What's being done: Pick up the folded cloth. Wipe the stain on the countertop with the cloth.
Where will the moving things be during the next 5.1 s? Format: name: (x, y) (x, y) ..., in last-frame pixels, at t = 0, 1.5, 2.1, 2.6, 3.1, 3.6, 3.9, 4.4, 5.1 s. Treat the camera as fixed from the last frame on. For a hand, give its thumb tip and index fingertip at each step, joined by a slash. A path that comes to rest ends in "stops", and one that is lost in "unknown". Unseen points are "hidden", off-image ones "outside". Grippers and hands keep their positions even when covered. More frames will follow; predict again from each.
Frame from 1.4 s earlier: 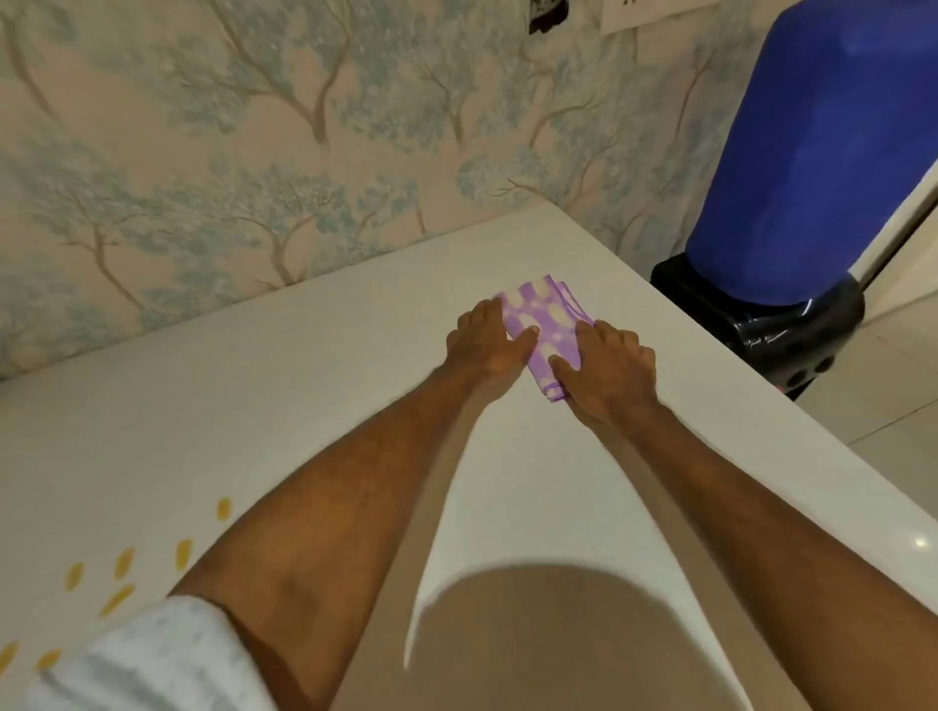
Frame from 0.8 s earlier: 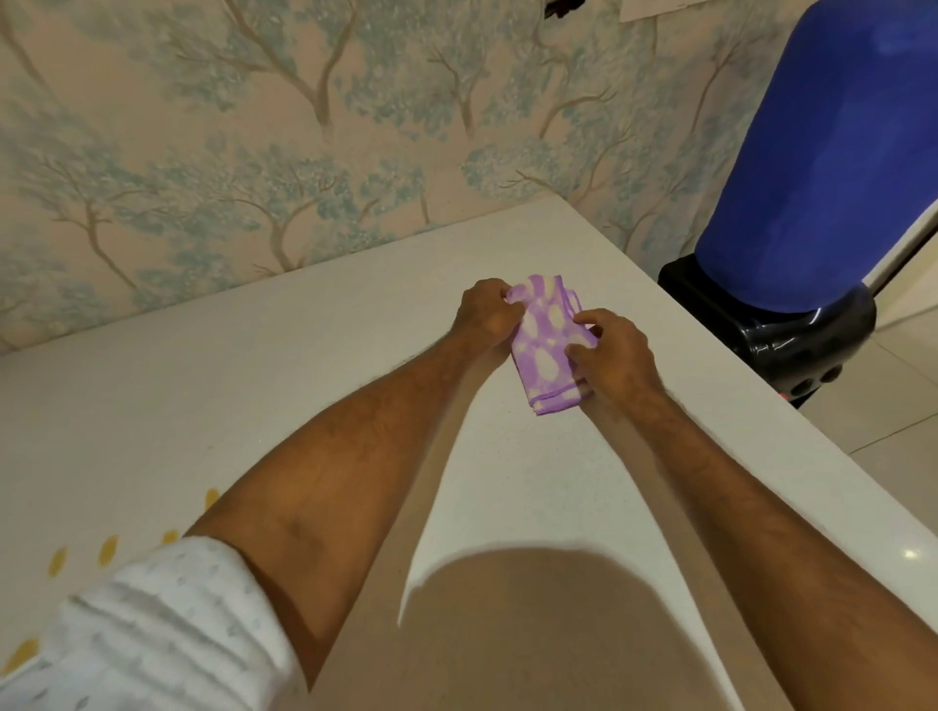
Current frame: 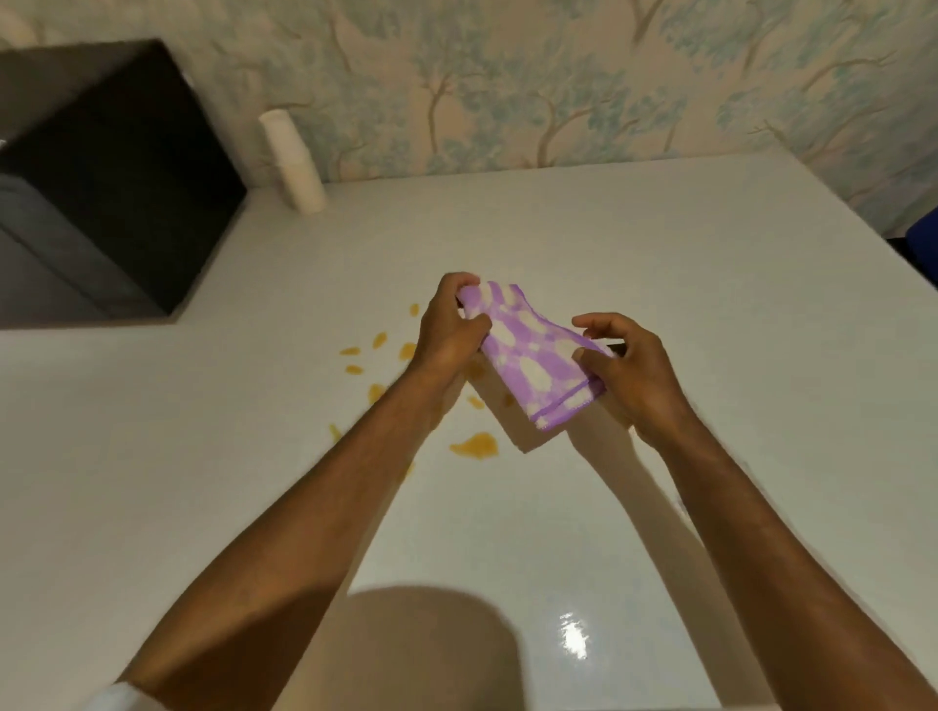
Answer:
purple and white patterned cloth: (531, 355) (365, 510) (386, 501) (408, 525) (330, 381) (376, 416) (556, 405) (494, 428) (405, 385)
left hand: (479, 324)/(478, 284) (281, 481)/(272, 450) (280, 479)/(274, 450) (278, 478)/(272, 450) (282, 477)/(276, 450) (293, 470)/(283, 442) (329, 447)/(317, 416) (340, 433)/(326, 407) (340, 434)/(326, 407)
right hand: (585, 354)/(578, 327) (330, 543)/(320, 498) (352, 520)/(345, 473) (376, 561)/(366, 507) (313, 396)/(309, 364) (345, 434)/(347, 392) (525, 392)/(538, 358) (458, 431)/(463, 391) (388, 412)/(383, 372)

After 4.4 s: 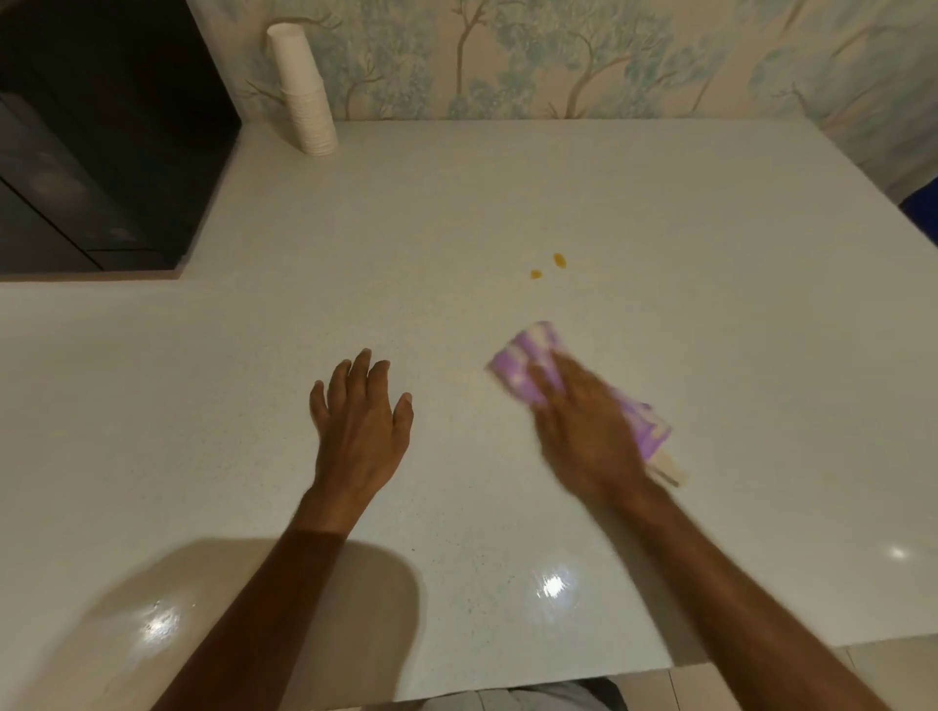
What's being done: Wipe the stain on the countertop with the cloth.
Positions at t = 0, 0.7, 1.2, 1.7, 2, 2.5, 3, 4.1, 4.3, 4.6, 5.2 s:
purple and white patterned cloth: (575, 393) (474, 348) (587, 312) (393, 436) (462, 283) (372, 302) (640, 345) (516, 326) (676, 344) (532, 425) (509, 442)
left hand: (401, 401)/(378, 372) (399, 401)/(378, 373) (403, 400)/(381, 369) (311, 386)/(290, 368) (331, 393)/(295, 367) (344, 389)/(312, 362) (406, 364)/(375, 335) (404, 365)/(375, 340) (406, 365)/(375, 337) (404, 365)/(376, 337) (475, 393)/(448, 384)
right hand: (539, 397)/(535, 355) (459, 377)/(448, 334) (552, 314)/(547, 271) (347, 458)/(328, 418) (434, 292)/(422, 263) (348, 321)/(336, 286) (609, 336)/(608, 299) (505, 331)/(483, 298) (639, 334)/(640, 302) (492, 433)/(498, 383) (518, 453)/(537, 407)

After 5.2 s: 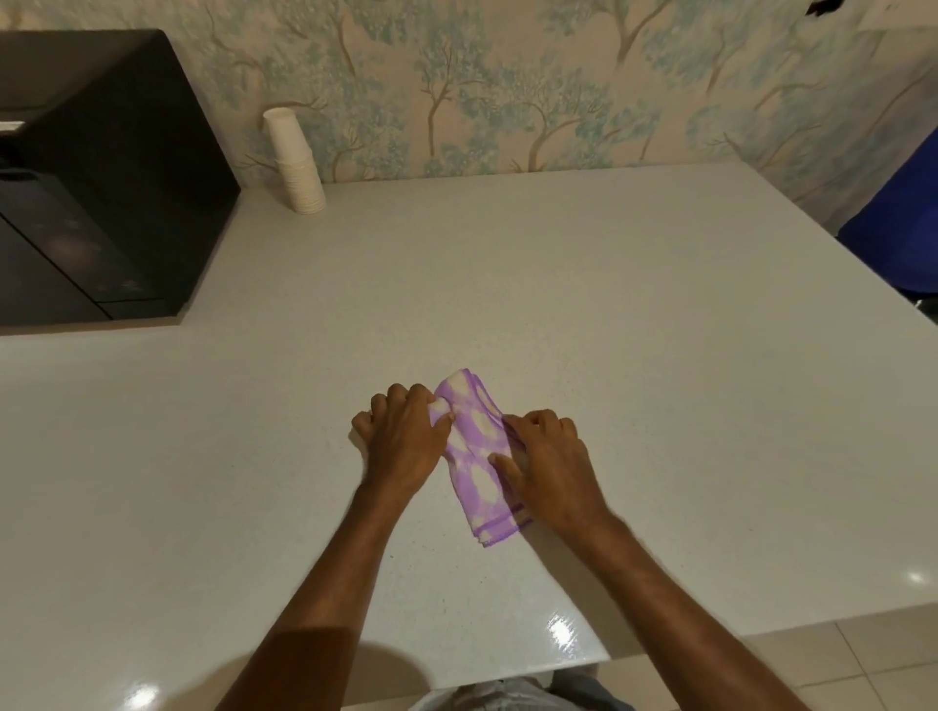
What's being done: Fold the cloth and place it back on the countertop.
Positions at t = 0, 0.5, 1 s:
purple and white patterned cloth: (481, 454) (580, 413) (713, 271)
left hand: (449, 411)/(424, 405) (552, 367)/(539, 370) (667, 240)/(651, 241)
right hand: (487, 462)/(505, 421) (609, 403)/(622, 406) (747, 254)/(752, 249)

